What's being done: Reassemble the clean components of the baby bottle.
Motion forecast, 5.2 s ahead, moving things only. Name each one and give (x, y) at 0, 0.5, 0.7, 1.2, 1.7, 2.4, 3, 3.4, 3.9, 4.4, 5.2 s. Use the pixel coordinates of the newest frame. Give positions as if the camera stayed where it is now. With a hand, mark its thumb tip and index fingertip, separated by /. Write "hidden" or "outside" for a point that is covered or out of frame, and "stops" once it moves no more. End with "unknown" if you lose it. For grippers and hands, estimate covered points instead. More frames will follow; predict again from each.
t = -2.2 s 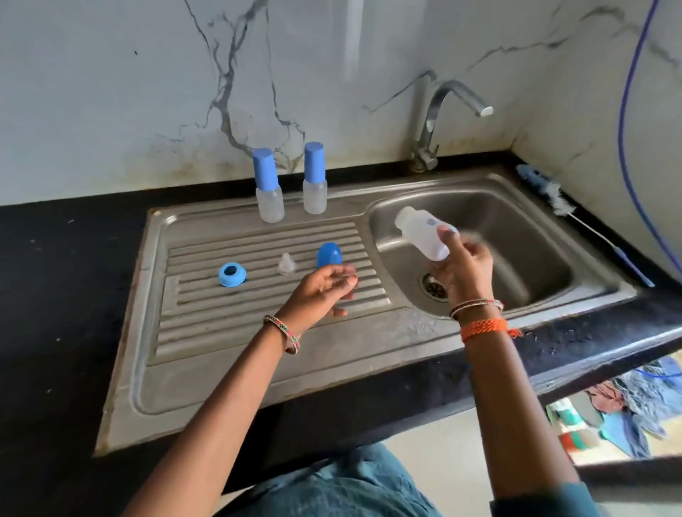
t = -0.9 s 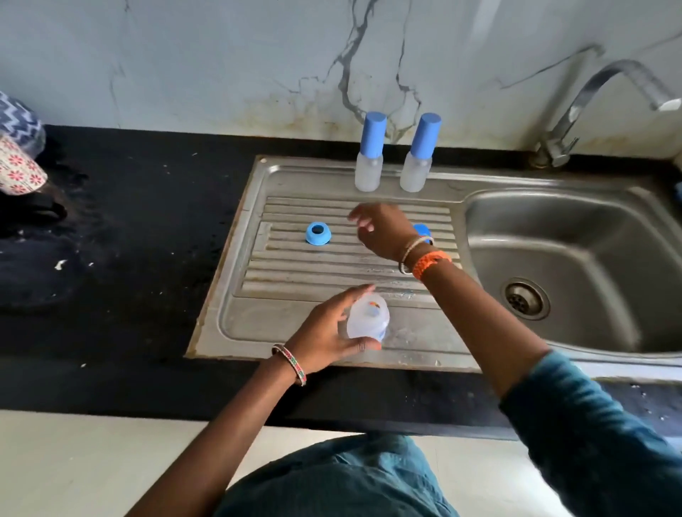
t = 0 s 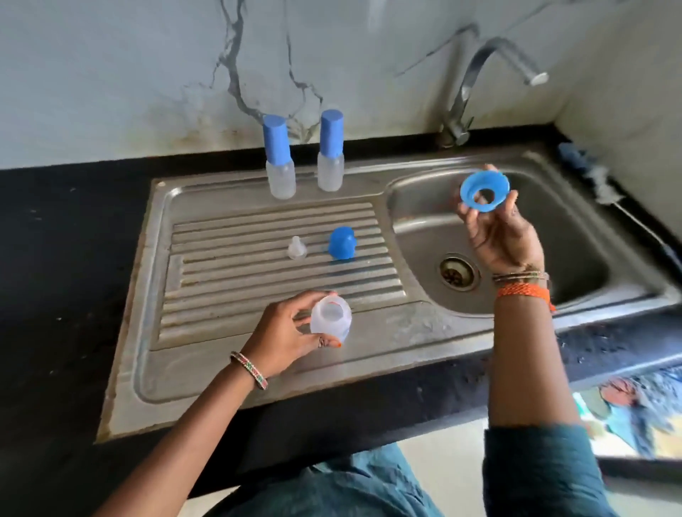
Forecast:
translucent baby bottle body: (331, 320) (345, 317) stops
blue screw collar ring: (485, 190) (474, 249) (449, 222) (314, 230) (264, 253) (371, 205) (378, 216) (344, 238) (319, 261) (338, 234) (329, 207)
clear silicone nipple: (296, 248) (296, 248) (295, 248) (293, 247) (291, 247) (443, 203) (402, 178) (365, 220) (329, 252) (340, 228) (328, 209)
left hand: (342, 346)/(337, 294) (350, 346)/(354, 276) (302, 292)/(326, 238) (304, 235)/(323, 232) (258, 259)/(261, 253) (362, 204)/(371, 201) (368, 212)/(377, 216) (335, 230)/(358, 234) (304, 256)/(324, 256) (333, 240)/(344, 231) (321, 225)/(321, 220)
right hand: (487, 186)/(468, 167) (461, 243)/(488, 199) (451, 220)/(462, 194) (323, 249)/(315, 234) (293, 245)/(285, 233) (453, 217)/(451, 210) (400, 191)/(401, 185) (346, 223)/(369, 216) (336, 252)/(338, 244) (359, 254)/(340, 229) (307, 216)/(321, 186)

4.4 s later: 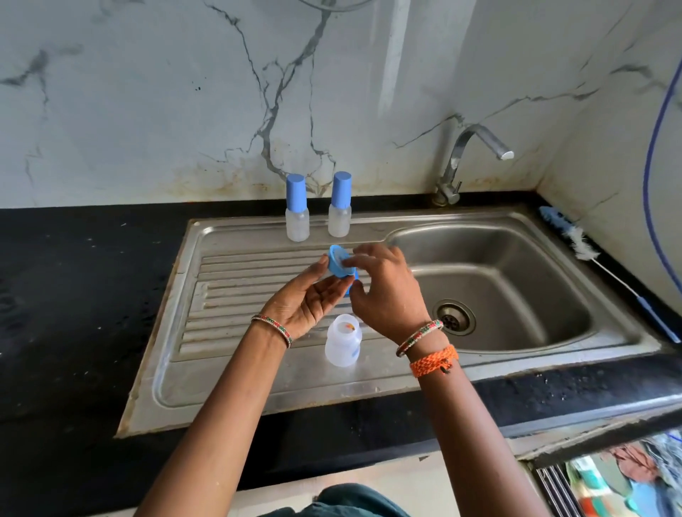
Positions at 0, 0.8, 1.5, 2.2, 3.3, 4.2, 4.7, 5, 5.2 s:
blue screw collar ring: (340, 260) (333, 242) (312, 251) (324, 249) (330, 238) (331, 239) (326, 231) stops
clear silicone nipple: (342, 257) (332, 245) (309, 252) (315, 232) (330, 237) (333, 232) (335, 229) (338, 224) (339, 224)
left hand: (336, 262)/(345, 261) (328, 258)/(327, 252) (296, 265)/(307, 263) (313, 237)/(328, 239) (325, 230)/(339, 236) (325, 244)/(331, 229) (329, 230)/(333, 216) (335, 228)/(339, 214) (336, 230)/(337, 216)
right hand: (356, 280)/(342, 259) (317, 248)/(329, 226) (300, 258)/(313, 233) (309, 259)/(317, 213) (328, 238)/(327, 218) (342, 228)/(344, 219) (349, 217)/(348, 221) (354, 217)/(349, 224) (354, 221)/(348, 228)

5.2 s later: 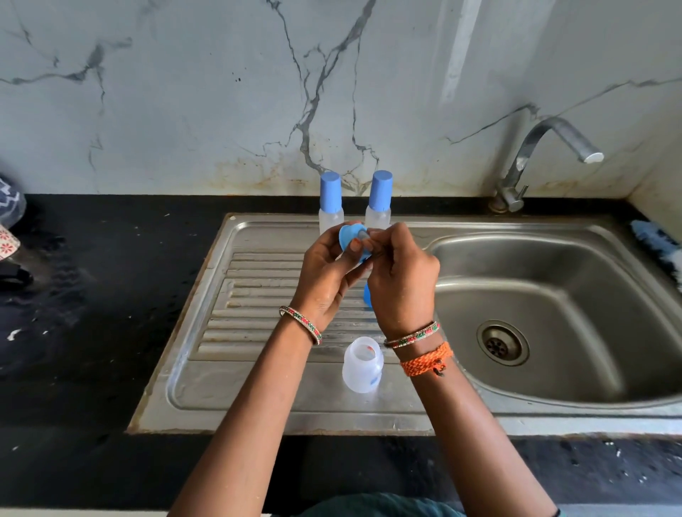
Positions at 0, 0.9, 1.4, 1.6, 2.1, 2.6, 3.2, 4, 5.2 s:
blue screw collar ring: (354, 240) (350, 246) (356, 250) (355, 245) (343, 254) (365, 341) (359, 350) (361, 354) (364, 353)
clear silicone nipple: (364, 237) (372, 242) (370, 248) (376, 247) (368, 252) (377, 332) (367, 339) stops
left hand: (361, 243)/(364, 227) (353, 249)/(363, 231) (360, 250)/(366, 238) (361, 248)/(367, 233) (344, 250)/(355, 232) (348, 370)/(338, 295) (369, 385)/(363, 342) (370, 382)/(361, 340) (368, 372)/(350, 367)
right hand: (378, 237)/(374, 243) (365, 239)/(365, 239) (372, 240)/(372, 248) (377, 240)/(371, 244) (358, 253)/(354, 234) (371, 347)/(348, 320) (338, 360)/(362, 287) (348, 365)/(361, 273) (361, 361)/(370, 340)

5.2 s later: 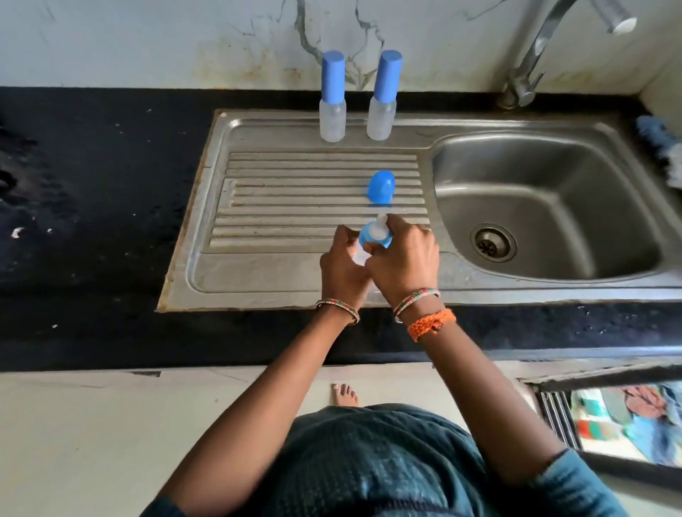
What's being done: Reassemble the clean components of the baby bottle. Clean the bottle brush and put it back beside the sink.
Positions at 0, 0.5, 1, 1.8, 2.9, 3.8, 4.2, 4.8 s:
translucent baby bottle body: (363, 252) (352, 198) (407, 188) (418, 168) (265, 130) (262, 127) (257, 122) (257, 122)
blue screw collar ring: (375, 237) (363, 180) (425, 158) (448, 134) hidden (256, 104) (251, 101) (251, 101)
clear silicone nipple: (380, 226) (373, 161) (443, 134) hidden hidden hidden hidden hidden
blue dome bottle cap: (382, 188) (385, 185) (515, 201) (468, 113) (262, 87) (252, 87) stops
left hand: (378, 254)/(361, 250) (382, 197)/(352, 181) (434, 171)/(423, 154) (453, 133)/(435, 131) (233, 130)/(238, 113) (238, 124)/(231, 98) (390, 99)/(397, 103) (544, 72)/(527, 72)
right hand: (372, 243)/(381, 225) (373, 200)/(371, 172) (495, 206)/(514, 197) (473, 120)/(463, 87) (246, 89)/(262, 70) (256, 88)/(272, 70) (439, 112)/(432, 111) (548, 130)/(545, 128)

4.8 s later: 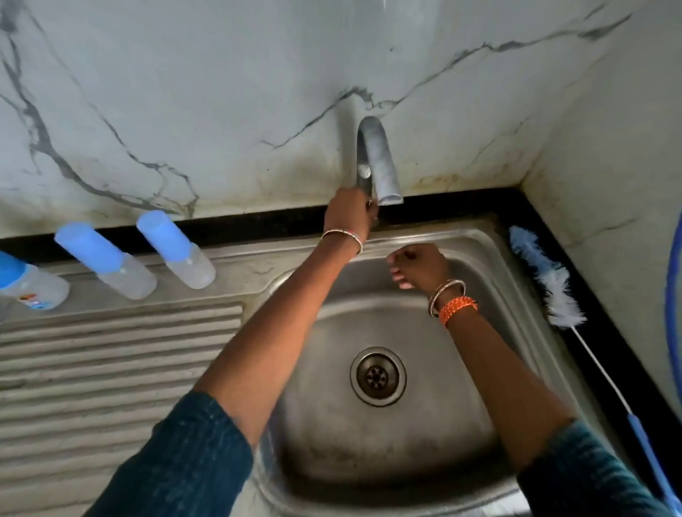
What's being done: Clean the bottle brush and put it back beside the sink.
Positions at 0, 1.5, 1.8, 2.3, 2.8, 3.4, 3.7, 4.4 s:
blue and white bottle brush: (563, 307) (428, 270) (380, 256) (372, 275) (348, 265) (382, 281) (392, 287) (413, 299)
chrome tap handle: (365, 210) hidden (374, 221) stops
left hand: (372, 202)/(358, 198) (411, 270)/(425, 276) (374, 269)/(372, 260) (375, 268)/(370, 271) (345, 275)/(359, 273) (362, 268)/(353, 265) (378, 278)/(368, 273) (363, 265)/(359, 269)
right hand: (396, 261)/(388, 265) (453, 289)/(442, 270) (395, 270)/(386, 252) (374, 268)/(381, 282) (355, 258)/(351, 250) (359, 247)/(370, 270) (364, 262)/(372, 281) (385, 271)/(377, 276)

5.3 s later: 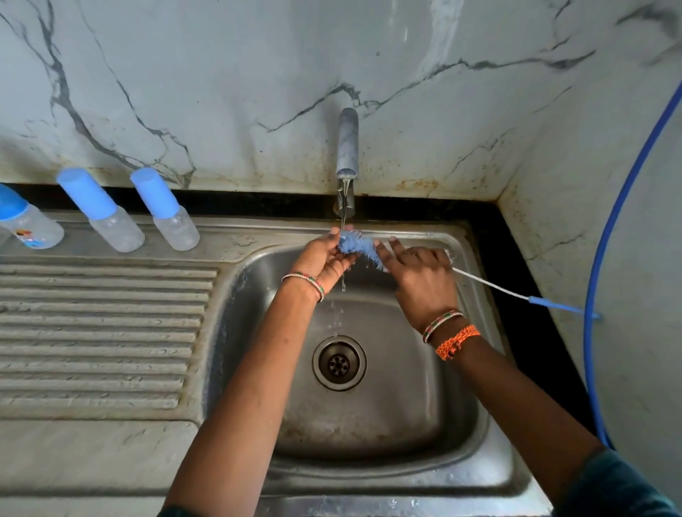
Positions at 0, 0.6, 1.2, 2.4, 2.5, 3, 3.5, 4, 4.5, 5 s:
blue and white bottle brush: (410, 259) (423, 286) (399, 243) (353, 218) (354, 227) (341, 241) (369, 244) (368, 240) (397, 262) (355, 266)
left hand: (340, 234)/(355, 233) (343, 220)/(350, 213) (343, 235)/(351, 220) (303, 226)/(295, 210) (297, 236)/(291, 216) (285, 249)/(280, 238) (312, 252)/(305, 239) (295, 230)/(315, 228) (338, 237)/(339, 235) (293, 239)/(295, 243)
right hand: (413, 288)/(386, 248) (403, 265)/(388, 258) (400, 280)/(370, 238) (360, 247)/(320, 216) (369, 254)/(326, 218) (374, 257)/(357, 205) (407, 269)/(386, 222) (390, 248)/(386, 247) (416, 264)/(420, 279) (339, 185)/(350, 203)

